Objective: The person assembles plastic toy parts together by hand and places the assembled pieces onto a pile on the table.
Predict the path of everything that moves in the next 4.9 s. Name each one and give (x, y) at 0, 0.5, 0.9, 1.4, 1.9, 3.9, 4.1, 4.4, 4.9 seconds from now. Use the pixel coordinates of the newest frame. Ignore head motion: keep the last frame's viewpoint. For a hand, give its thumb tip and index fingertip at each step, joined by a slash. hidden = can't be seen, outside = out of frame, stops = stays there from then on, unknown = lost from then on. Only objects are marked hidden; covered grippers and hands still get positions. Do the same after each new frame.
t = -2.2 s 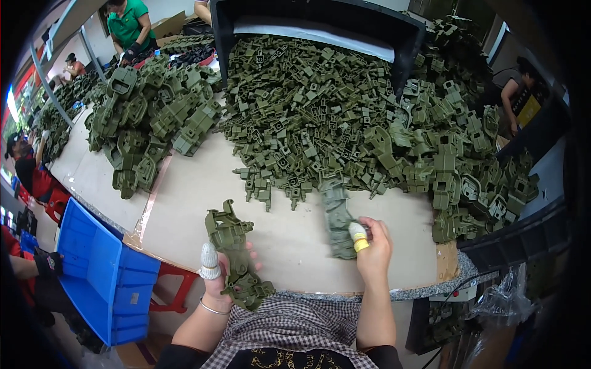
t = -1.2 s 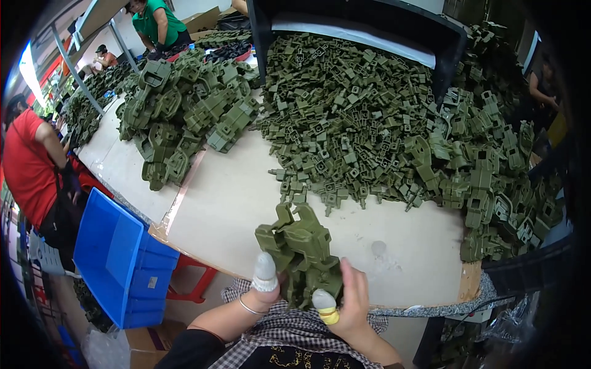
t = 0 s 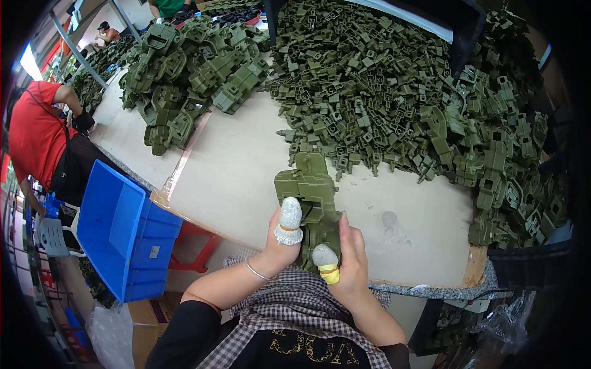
green toy vehicle shell half: (295, 210) (298, 201) (289, 215) (320, 215) (326, 229) (220, 84) (194, 71) (196, 54) (213, 57)
green toy vehicle shell half: (319, 210) (319, 201) (295, 208) (326, 206) (334, 220) (218, 76) (192, 64) (194, 49) (210, 52)
left hand: (308, 209)/(315, 191) (307, 205)/(312, 187) (295, 211)/(308, 196) (286, 282)/(299, 262) (338, 230)/(344, 213) (201, 116)/(184, 97) (184, 94)/(170, 80) (186, 75)/(174, 59) (189, 69)/(184, 62)
right hand: (318, 255)/(346, 213) (315, 244)/(347, 207) (323, 255)/(359, 210) (354, 240)/(364, 206) (346, 246)/(356, 209) (381, 218)/(397, 195) (369, 223)/(379, 205) stops

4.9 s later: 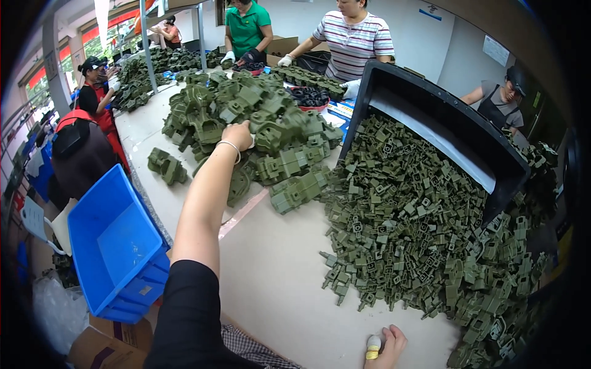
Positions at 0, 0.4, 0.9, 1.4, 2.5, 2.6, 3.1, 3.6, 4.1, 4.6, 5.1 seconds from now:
green toy vehicle shell half: (483, 311) (483, 311) (483, 311) (483, 311) (483, 311) (483, 311) (484, 315) (396, 335) (329, 361) (292, 366) (296, 358)
green toy vehicle shell half: (489, 313) (489, 313) (489, 313) (489, 313) (489, 313) (489, 313) (489, 314) (405, 341) outside (402, 354) (402, 354)
assembled green toy vehicle body: (167, 166) (167, 166) (165, 178) (162, 170) hidden hidden hidden hidden hidden hidden hidden
left hand: (249, 136)/(245, 125) (197, 127)/(168, 112) (185, 176)/(187, 160) (181, 177)/(174, 164) (410, 347)/(432, 328) (415, 347)/(436, 328) (433, 349)/(456, 320) (403, 325)/(407, 314) (320, 340)/(335, 324) (288, 327)/(317, 349) (296, 317)/(325, 337)
right hand: (373, 340)/(386, 328) (372, 340)/(382, 331) (379, 344)/(392, 334) (436, 310)/(458, 295) outside/(435, 367) outside/(438, 368) (467, 339)/(487, 330) outside outside/(409, 358) (407, 317)/(422, 305) (408, 334)/(417, 319)

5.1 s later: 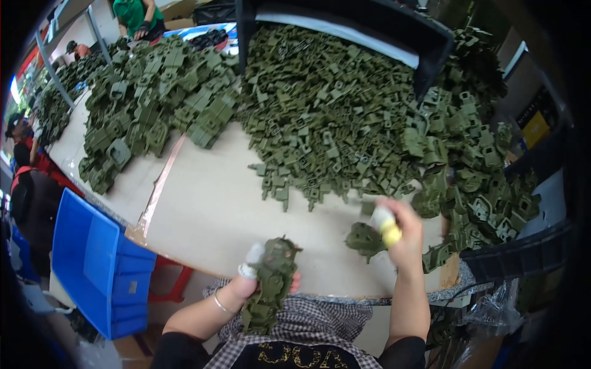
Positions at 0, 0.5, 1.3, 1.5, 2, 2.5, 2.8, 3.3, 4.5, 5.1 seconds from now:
green toy vehicle shell half: (270, 286) (284, 303) (299, 285) (312, 294) (329, 322) (307, 333) (310, 326) (280, 248) (298, 238) (334, 282)
small green plastic connector: (368, 208) (324, 272) hidden hidden hidden hidden hidden hidden hidden hidden
small green plastic connector: hidden hidden hidden hidden hidden hidden hidden (325, 226) (297, 268) hidden
left hand: (252, 242)/(293, 254) (296, 287)/(308, 257) (323, 272)/(327, 231) (330, 289)/(347, 247) (328, 331)/(332, 320) (313, 344)/(313, 327) (318, 336)/(316, 321) (262, 275)/(279, 269) (274, 271)/(283, 249) (312, 307)/(308, 271)
right hand: (375, 225)/(375, 204) (333, 293)/(328, 281) (345, 269)/(343, 255) (352, 270)/(348, 253) (350, 310)/(338, 306) (334, 317)/(333, 306) (332, 317)/(332, 306) (344, 235)/(345, 224) (309, 276)/(312, 267) (318, 291)/(318, 280)

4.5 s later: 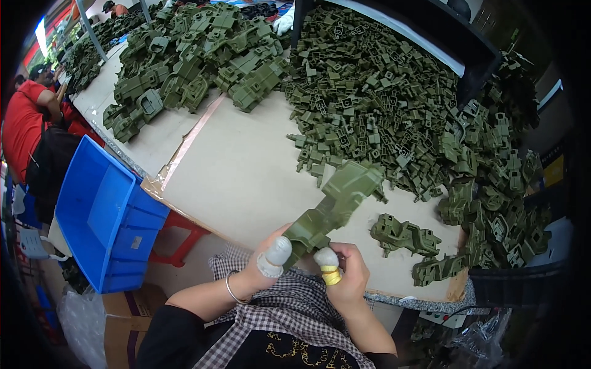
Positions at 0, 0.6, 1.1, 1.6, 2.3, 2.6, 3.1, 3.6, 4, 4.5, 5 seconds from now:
green toy vehicle shell half: (331, 212) (359, 268) (373, 273) (365, 262) (295, 227) (299, 229) (299, 246) (322, 262) (316, 260) stops
green toy vehicle shell half: (404, 236) (404, 236) (404, 236) (404, 236) (400, 223) (331, 231) (318, 246) (341, 263) stops
left hand: (297, 244)/(308, 224) (326, 291)/(331, 252) (338, 305)/(342, 258) (330, 287)/(334, 247) (263, 207)/(307, 206) (284, 216)/(310, 198) (289, 219)/(319, 208) (331, 255)/(336, 231) (319, 242)/(330, 226) (326, 246)/(331, 224) (328, 258)/(332, 231)
right hand: (329, 258)/(334, 248) (331, 276)/(334, 265) (338, 280)/(342, 267) (336, 269)/(339, 259) (403, 255)/(422, 224) (325, 272)/(367, 234) (324, 294)/(363, 241) (332, 262)/(370, 222) (329, 253)/(357, 217) (330, 253)/(359, 215) (327, 262)/(364, 230)

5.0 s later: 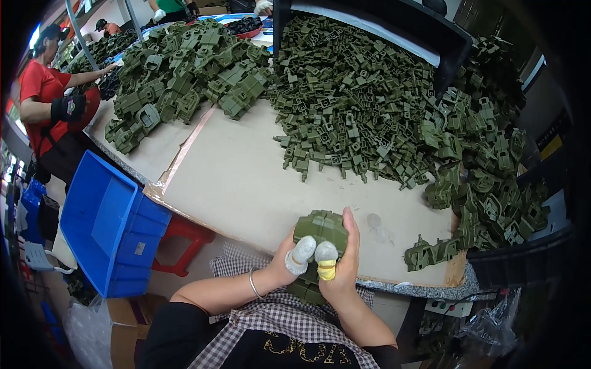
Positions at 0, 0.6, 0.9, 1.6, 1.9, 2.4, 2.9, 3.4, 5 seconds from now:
green toy vehicle shell half: (307, 251) (298, 224) (317, 231) (317, 233) (314, 230) (334, 223) (347, 225) (350, 220) hidden
green toy vehicle shell half: (330, 253) (306, 216) (324, 222) (325, 224) (322, 221) (337, 211) (351, 216) (353, 211) hidden
left hand: (317, 245)/(320, 221) (226, 179)/(242, 150) (321, 228)/(327, 208) (316, 229)/(330, 215) (320, 225)/(331, 213) (286, 215)/(298, 193) (296, 222)/(305, 200) (304, 219)/(309, 195) (265, 221)/(260, 200)
right hand: (315, 248)/(347, 215) (324, 252)/(330, 218) (341, 242)/(344, 211) (341, 245)/(348, 212) (340, 244)/(342, 214) (360, 224)/(374, 188) (310, 225)/(318, 195) (314, 226)/(318, 196) (432, 214)/(460, 196)

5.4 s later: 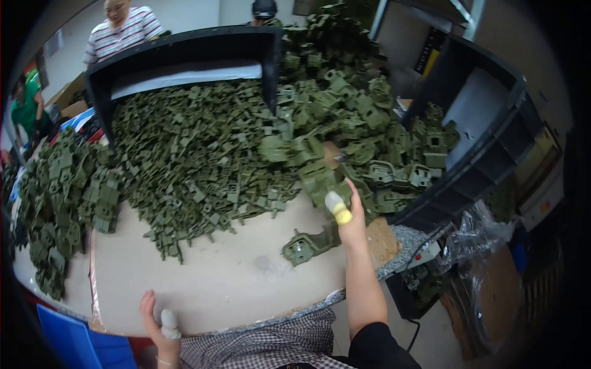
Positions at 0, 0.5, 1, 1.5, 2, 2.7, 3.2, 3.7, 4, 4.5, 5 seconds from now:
green toy vehicle shell half: (319, 187) (187, 314) (213, 325) (191, 329) (195, 333) (207, 329) (241, 340) (245, 338) (250, 343) (237, 335) (171, 285)
green toy vehicle shell half: (330, 184) (197, 309) (229, 321) (303, 232) (310, 222) stops
left hand: (172, 314)/(157, 299) (160, 312)/(173, 288) (205, 316)/(216, 300) (167, 309)/(193, 304) (163, 313)/(205, 301) (225, 336)/(206, 298) (255, 341)/(239, 303) (248, 332)/(252, 317) (261, 343)/(256, 335) (248, 332)/(249, 324) (163, 308)/(187, 301)
right hand: (328, 208)/(342, 180) (236, 338)/(219, 292) (227, 327)/(227, 293) (267, 258)/(275, 236) (236, 236)/(233, 226) (246, 322)/(241, 315) (263, 322)/(259, 311) (277, 324)/(268, 309) (266, 316)/(261, 313) (260, 318)/(255, 311) (237, 237)/(232, 224)

